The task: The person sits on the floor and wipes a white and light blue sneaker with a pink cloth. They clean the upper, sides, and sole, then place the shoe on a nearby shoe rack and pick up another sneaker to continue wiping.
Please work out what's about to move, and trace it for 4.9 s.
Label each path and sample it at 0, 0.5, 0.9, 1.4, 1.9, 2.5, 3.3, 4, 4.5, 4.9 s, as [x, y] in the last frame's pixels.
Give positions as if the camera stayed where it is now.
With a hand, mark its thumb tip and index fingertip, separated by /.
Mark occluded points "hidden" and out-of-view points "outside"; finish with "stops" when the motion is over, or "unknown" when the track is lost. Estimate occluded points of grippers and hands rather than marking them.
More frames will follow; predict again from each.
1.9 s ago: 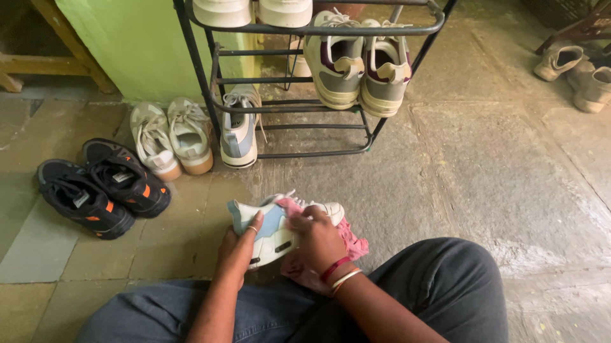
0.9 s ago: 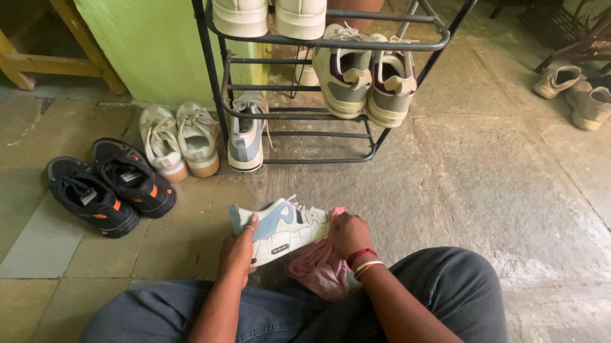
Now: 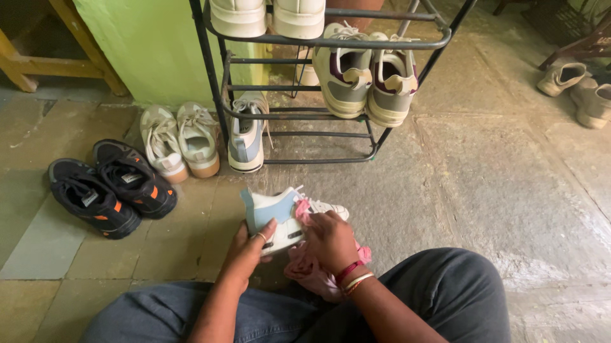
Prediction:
white and light blue sneaker: [289, 220] [294, 216] [286, 221] [284, 220] [285, 220] [280, 227] [237, 180] [257, 215] [265, 222] [266, 222]
pink cloth: [315, 267] [342, 249] [316, 265] [313, 267] [320, 263] [320, 269] [301, 181] [320, 224] [312, 199] [316, 206]
left hand: [272, 223]/[269, 221] [262, 220]/[262, 223] [256, 216]/[257, 222] [281, 232]/[263, 224] [278, 234]/[264, 225] [263, 240]/[251, 227] [185, 215]/[209, 202] [235, 227]/[230, 219] [252, 235]/[242, 221] [247, 234]/[240, 221]
right hand: [309, 228]/[310, 217] [276, 249]/[273, 234] [327, 221]/[327, 219] [313, 226]/[314, 215] [296, 232]/[293, 227] [334, 223]/[338, 227] [307, 148]/[306, 134] [353, 212]/[364, 214] [312, 233]/[304, 224] [323, 238]/[324, 229]

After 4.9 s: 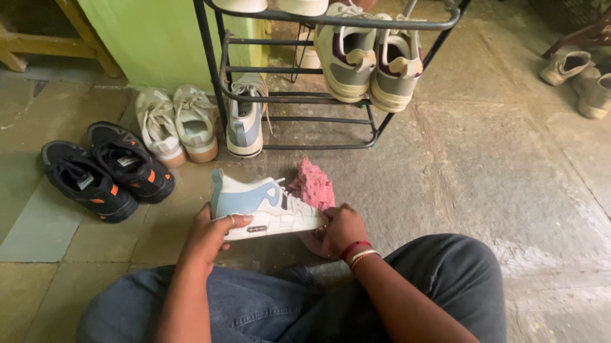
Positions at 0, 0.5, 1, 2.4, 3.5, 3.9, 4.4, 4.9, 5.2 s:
white and light blue sneaker: [265, 208] [263, 204] [268, 206] [277, 213] stops
pink cloth: [315, 192] [315, 187] [320, 187] [329, 187] [328, 187] [329, 186] [327, 191] [328, 190] [330, 184]
left hand: [246, 219]/[239, 207] [243, 211]/[238, 204] [252, 214]/[246, 205] [267, 229]/[257, 202] [266, 219]/[258, 203] [264, 218]/[255, 208] [259, 223]/[253, 210] [262, 222]/[253, 209] [271, 225]/[260, 205]
right hand: [321, 224]/[323, 216] [315, 223]/[313, 215] [316, 212]/[310, 205] [315, 222]/[302, 216] [296, 221]/[293, 210] [308, 219]/[295, 211] [336, 211]/[339, 210] [325, 230]/[329, 229] [311, 219]/[305, 208]

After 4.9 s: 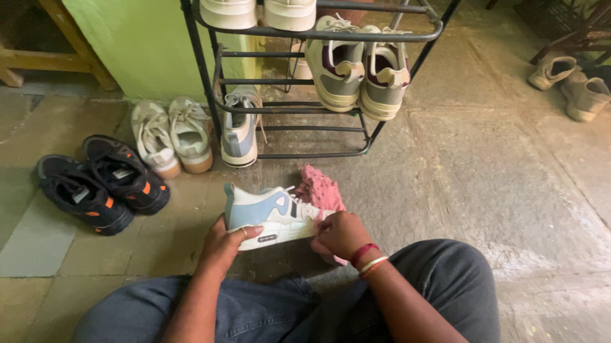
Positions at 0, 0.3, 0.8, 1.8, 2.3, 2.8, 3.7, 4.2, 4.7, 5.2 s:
left hand: [257, 229]/[248, 216] [265, 232]/[254, 212] [264, 231]/[252, 213] [267, 239]/[254, 215] [269, 241]/[260, 215] [265, 236]/[256, 213] [262, 233]/[253, 217] [267, 244]/[259, 215] [263, 239]/[255, 215] [259, 231]/[252, 220]
right hand: [320, 235]/[323, 235] [305, 225]/[299, 214] [297, 233]/[286, 219] [304, 230]/[296, 223] [300, 222]/[297, 219] [308, 233]/[301, 225] [320, 222]/[325, 220] [322, 222]/[319, 216] [332, 210]/[338, 213] [326, 215]/[327, 209]

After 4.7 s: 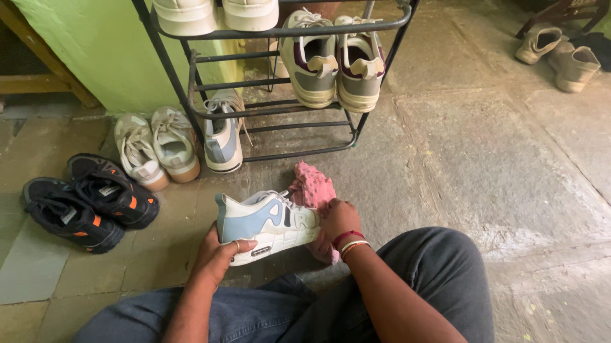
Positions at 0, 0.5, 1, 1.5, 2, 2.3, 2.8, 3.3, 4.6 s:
white and light blue sneaker: [267, 225] [261, 220] [268, 217] [268, 212] [272, 209] [292, 200] [276, 213] [252, 197] [277, 217]
pink cloth: [314, 193] [314, 194] [309, 199] [309, 190] [316, 185] [320, 188] [320, 185] [287, 202] [306, 202]
left hand: [249, 242]/[241, 219] [246, 235]/[239, 224] [266, 229]/[241, 222] [272, 220]/[245, 215] [264, 218]/[256, 217] [298, 212]/[266, 206] [268, 234]/[256, 210] [238, 220]/[230, 212] [278, 246]/[269, 219]
right hand: [321, 206]/[328, 209] [314, 213]/[315, 206] [314, 210]/[319, 214] [320, 209]/[320, 206] [320, 202]/[323, 200] [332, 205]/[330, 197] [329, 207]/[334, 201] [291, 205]/[285, 196] [313, 208]/[308, 199]

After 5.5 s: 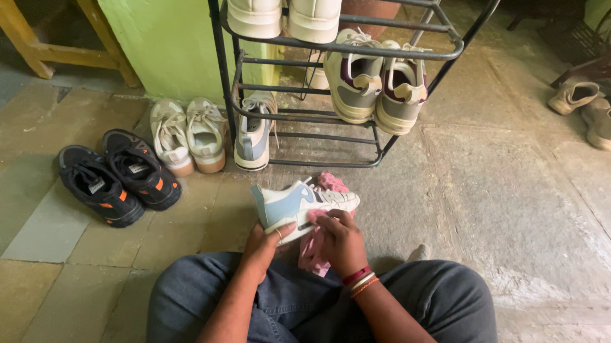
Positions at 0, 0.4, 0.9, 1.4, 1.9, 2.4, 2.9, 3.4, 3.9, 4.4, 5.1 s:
white and light blue sneaker: [301, 209] [298, 209] [297, 208] [298, 209] [302, 206] [297, 202] [297, 188] [304, 189] [304, 195] [305, 192] [308, 197]
pink cloth: [317, 236] [315, 238] [312, 240] [317, 243] [315, 237] [319, 241] [319, 219] [314, 211] [325, 224] [322, 199] [330, 215]
left hand: [291, 225]/[288, 218] [289, 222]/[287, 216] [287, 224]/[288, 218] [290, 225]/[283, 216] [296, 231]/[283, 212] [281, 212]/[276, 201] [286, 200]/[278, 190] [287, 199]/[280, 184] [289, 207]/[282, 196] [288, 205]/[282, 194] [293, 213]/[286, 194]
right hand: [324, 226]/[318, 218] [312, 232]/[304, 217] [311, 240]/[304, 220] [325, 227]/[324, 211] [316, 233]/[310, 217] [337, 215]/[328, 205] [336, 197]/[327, 183] [306, 208]/[302, 192] [341, 202]/[334, 189] [312, 205]/[305, 188] [327, 201]/[322, 189]

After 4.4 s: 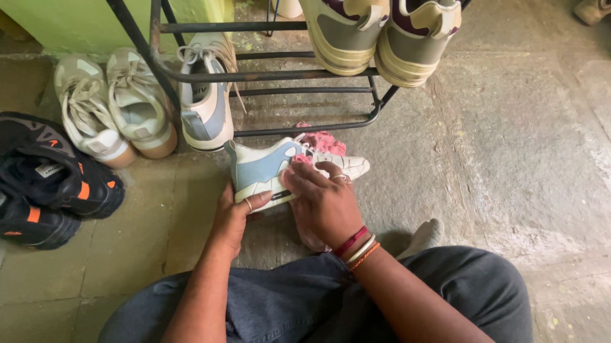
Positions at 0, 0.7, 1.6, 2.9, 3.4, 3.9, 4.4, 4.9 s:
white and light blue sneaker: [286, 171] [292, 177] [298, 189] [299, 206] [309, 209] [263, 183] [276, 195] [262, 196]
pink cloth: [310, 186] [323, 202] [327, 205] [333, 184] [335, 175] [304, 223] [308, 190] [304, 220]
left hand: [265, 195]/[257, 175] [273, 205]/[262, 176] [288, 221]/[269, 188] [264, 207]/[253, 186] [276, 219]/[272, 194] [204, 194]/[221, 184] [250, 196]/[251, 190] [221, 197]/[226, 186]
right hand: [298, 195]/[285, 173] [317, 182]/[309, 167] [337, 181]/[333, 173] [325, 222]/[308, 199] [366, 187]/[353, 172] [334, 221]/[320, 206] [301, 234]/[282, 212] [323, 218]/[310, 197]

